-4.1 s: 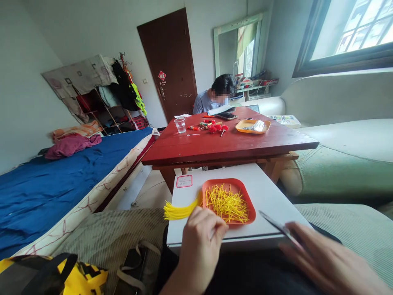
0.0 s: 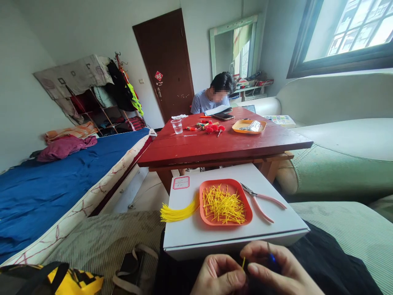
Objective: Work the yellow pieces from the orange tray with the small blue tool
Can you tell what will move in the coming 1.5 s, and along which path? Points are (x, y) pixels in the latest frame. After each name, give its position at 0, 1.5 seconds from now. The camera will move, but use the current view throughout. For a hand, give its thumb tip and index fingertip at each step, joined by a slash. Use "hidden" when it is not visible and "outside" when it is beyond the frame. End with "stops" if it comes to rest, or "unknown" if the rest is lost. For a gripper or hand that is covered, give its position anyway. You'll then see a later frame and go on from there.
left hand: (244, 273)/(241, 281) (245, 278)/(232, 282)
right hand: (247, 264)/(245, 261) (273, 259)/(262, 270)

